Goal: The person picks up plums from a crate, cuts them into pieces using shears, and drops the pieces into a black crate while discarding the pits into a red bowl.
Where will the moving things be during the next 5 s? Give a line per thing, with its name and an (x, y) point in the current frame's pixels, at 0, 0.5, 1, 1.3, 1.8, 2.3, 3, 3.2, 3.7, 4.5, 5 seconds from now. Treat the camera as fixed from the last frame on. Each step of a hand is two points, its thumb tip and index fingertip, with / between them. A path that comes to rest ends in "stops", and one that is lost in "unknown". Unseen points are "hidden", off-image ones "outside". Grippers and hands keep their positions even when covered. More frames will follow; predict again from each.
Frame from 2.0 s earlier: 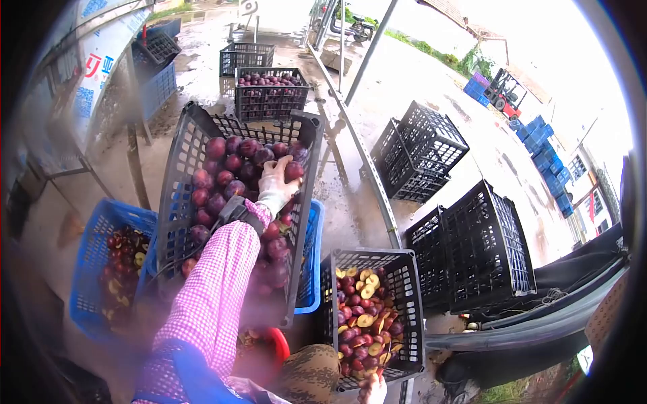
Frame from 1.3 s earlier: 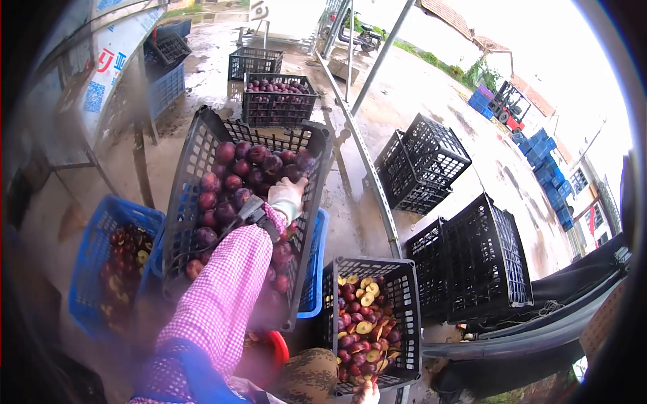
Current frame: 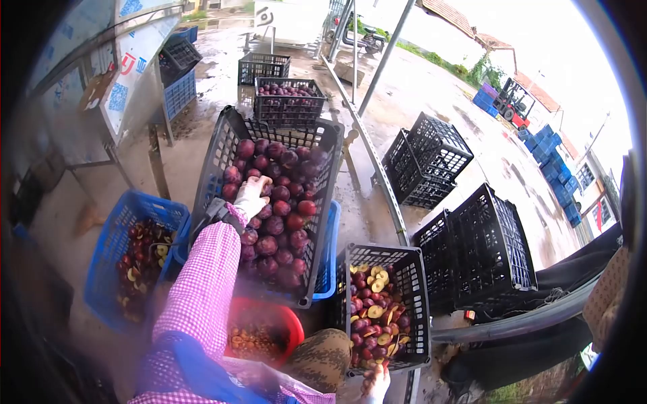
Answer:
red-handled curved knife: (384, 365) (311, 341) (241, 361) (239, 367) (246, 359) (253, 370) (249, 367) (248, 361) (238, 357) (238, 354) (241, 351)
dusty purple plum: (263, 188) (245, 301) (230, 356) (227, 359) (236, 354) (233, 345) (233, 347) (234, 347) (226, 341) (227, 337) (235, 336)
left hand: (266, 195)/(268, 176) (248, 314)/(243, 279) (242, 366)/(230, 339) (238, 369)/(229, 342) (242, 364)/(235, 340) (234, 355)/(237, 328) (239, 351)/(238, 333) (232, 348)/(242, 334) (226, 338)/(238, 326) (227, 335)/(235, 320) (219, 323)/(241, 324)
right hand: (373, 367)/(372, 359) (310, 343)/(300, 346) (241, 367)/(242, 368) (235, 371)/(242, 370) (242, 361)/(243, 369) (253, 375)/(256, 378) (247, 372)/(249, 373) (245, 367)/(246, 368) (236, 363)/(238, 359) (233, 359)/(237, 353) (235, 355)/(243, 349)

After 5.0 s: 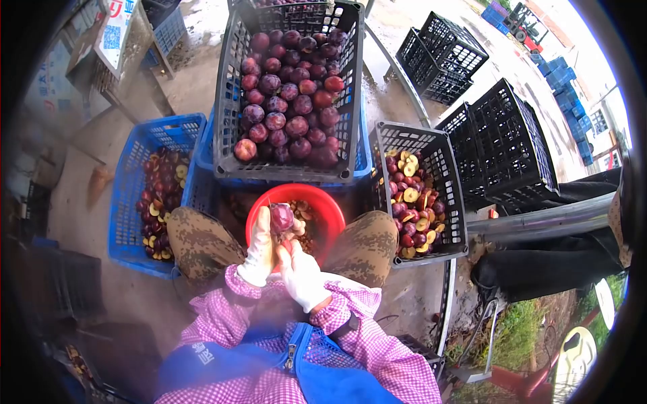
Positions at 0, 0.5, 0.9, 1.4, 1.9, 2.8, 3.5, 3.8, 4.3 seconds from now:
red-handled curved knife: (285, 240) (317, 226) (294, 214) (333, 193) (305, 157) (423, 175) (356, 196) (305, 218) (300, 240)
dusty purple plum: (279, 218) (272, 204) (290, 233) (303, 237) (277, 206) hidden hidden hidden hidden
mottled reddish-purple plum: hidden hidden hidden hidden hidden (293, 136) (278, 154) (284, 215) (285, 232)
left hand: (261, 203)/(283, 204) (253, 189)/(275, 194) (284, 215)/(293, 219) (281, 213)/(299, 240) (273, 210)/(294, 216) (301, 141)/(295, 126) (268, 146)/(281, 141) (273, 199)/(283, 192) (280, 228)/(279, 216)
right hand: (280, 246)/(286, 239) (307, 239)/(312, 232) (293, 219)/(304, 220) (329, 203)/(310, 211) (302, 171)/(283, 170) (404, 175)/(407, 173) (359, 201)/(344, 205) (305, 227)/(300, 234) (294, 248)/(300, 243)

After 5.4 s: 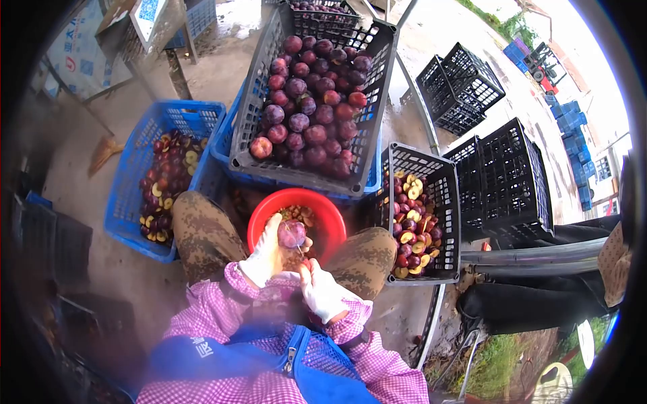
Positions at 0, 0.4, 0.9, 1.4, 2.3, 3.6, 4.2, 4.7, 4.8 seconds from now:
red-handled curved knife: (304, 259) (295, 255) (296, 250) (293, 250) (298, 250) (374, 224) (433, 259) (443, 244) (435, 236)
mottled reddish-purple plum: (291, 233) (286, 231) (289, 226) (291, 228) (294, 226) (341, 242) (412, 270) hidden hidden
left hand: (276, 207)/(297, 218) (289, 224)/(289, 213) (289, 217)/(296, 213) (278, 205)/(301, 212) (296, 224)/(291, 204) (319, 204)/(339, 227) (387, 189)/(402, 167) (319, 140)/(315, 115) (319, 140)/(314, 117)
right hand: (300, 262)/(306, 260) (293, 259)/(296, 259) (291, 256)/(296, 251) (290, 254)/(296, 252) (296, 255)/(298, 254) (372, 228)/(357, 231) (429, 257)/(414, 256) (437, 240)/(430, 238) (423, 238)/(415, 237)

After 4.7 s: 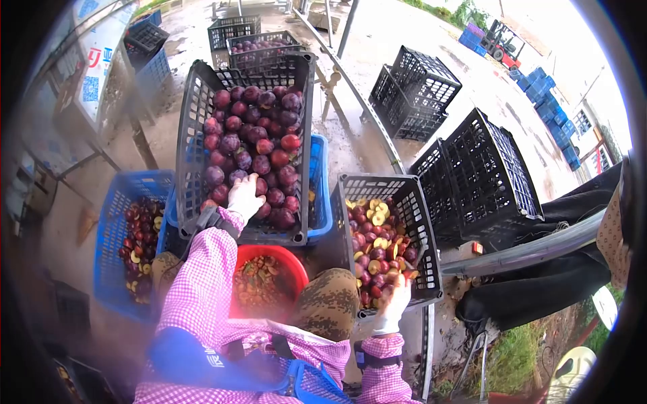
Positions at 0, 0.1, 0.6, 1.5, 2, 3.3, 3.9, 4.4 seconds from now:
red-handled curved knife: (406, 275) (394, 269) (283, 271) (255, 309) (258, 303) (264, 320) (270, 325) (257, 314)
large maroon plum: (256, 187) (256, 187) (246, 281) (240, 302) (246, 302) (247, 297) (255, 305) (244, 297)
left hand: (260, 192)/(252, 168) (260, 192)/(251, 170) (242, 289)/(246, 254) (250, 316)/(234, 285) (254, 311)/(243, 284) (251, 309)/(240, 272) (258, 317)/(236, 276) (234, 289)/(248, 282)
right hand: (398, 272)/(390, 272) (381, 274)/(372, 274) (284, 279)/(274, 283) (249, 314)/(254, 313) (255, 309)/(255, 317) (267, 328)/(272, 326) (269, 329)/(276, 327) (252, 318)/(261, 316)

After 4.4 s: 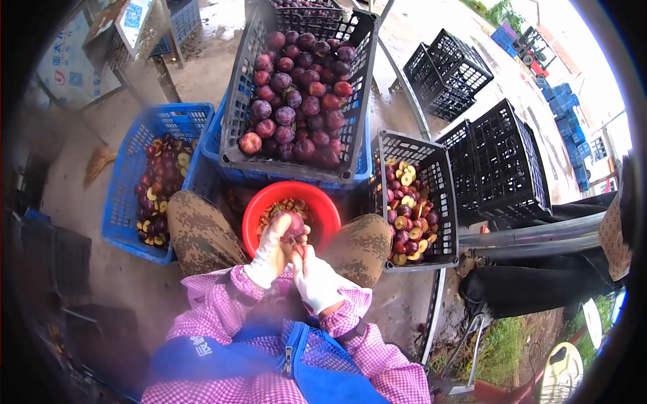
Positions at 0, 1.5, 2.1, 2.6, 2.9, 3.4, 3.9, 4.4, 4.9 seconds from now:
red-handled curved knife: (298, 247) (293, 243) (299, 244) (334, 210) (324, 212) (353, 205) (461, 224) (402, 225) (351, 213)
large maroon plum: (290, 226) (293, 214) (297, 216) (313, 237) (308, 242) (322, 238) (427, 215) hidden hidden
light red plum: (250, 142) (250, 142) (250, 142) (250, 142) (250, 142) (250, 142) (250, 142) (243, 131) (268, 175)
left hand: (285, 215)/(295, 212) (281, 203)/(298, 203) (292, 208)/(300, 202) (318, 231)/(312, 216) (301, 216)/(310, 218) (297, 209)/(316, 232) (166, 150)/(204, 140) (252, 143)/(249, 121) (256, 158)/(276, 158)
right hand: (294, 251)/(301, 250) (290, 246)/(295, 244) (294, 248)/(301, 245) (326, 216)/(323, 220) (322, 219)/(324, 224) (354, 210)/(331, 213) (446, 218)/(438, 213) (396, 224)/(384, 223) (350, 217)/(338, 222)

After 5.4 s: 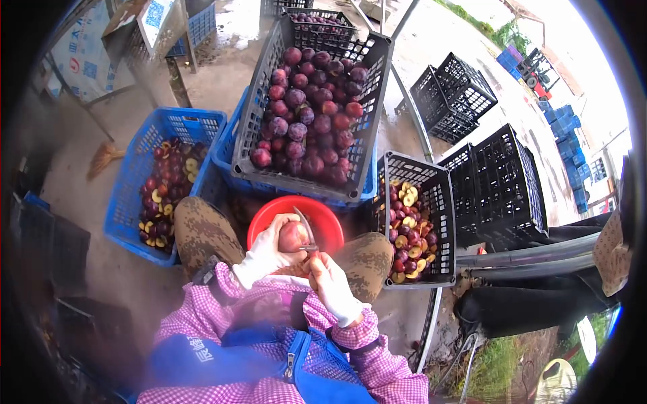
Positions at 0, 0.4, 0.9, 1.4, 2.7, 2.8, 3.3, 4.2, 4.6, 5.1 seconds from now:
red-handled curved knife: (311, 247) (309, 258) (318, 261) (312, 265) (303, 256) (305, 256) (302, 257) (293, 247) (305, 232) (292, 238)
light red plum: (293, 237) (296, 246) (293, 238) (292, 235) (299, 230) (301, 231) (297, 234) (293, 271) (297, 263) (289, 271)
left hand: (304, 252)/(292, 214) (303, 267)/(301, 229) (294, 251)/(296, 220) (294, 243)/(300, 227) (288, 218)/(312, 225) (303, 231)/(305, 215) (301, 224)/(303, 215) (293, 238)/(303, 258) (292, 232)/(305, 250) (293, 238)/(297, 254)
right hand: (314, 252)/(307, 261) (305, 259)/(311, 261) (325, 261)/(317, 283) (311, 271)/(315, 272) (299, 260)/(305, 255) (302, 261)/(306, 256) (297, 259)/(304, 257) (299, 250)/(314, 252) (302, 243)/(311, 241) (295, 243)/(309, 247)

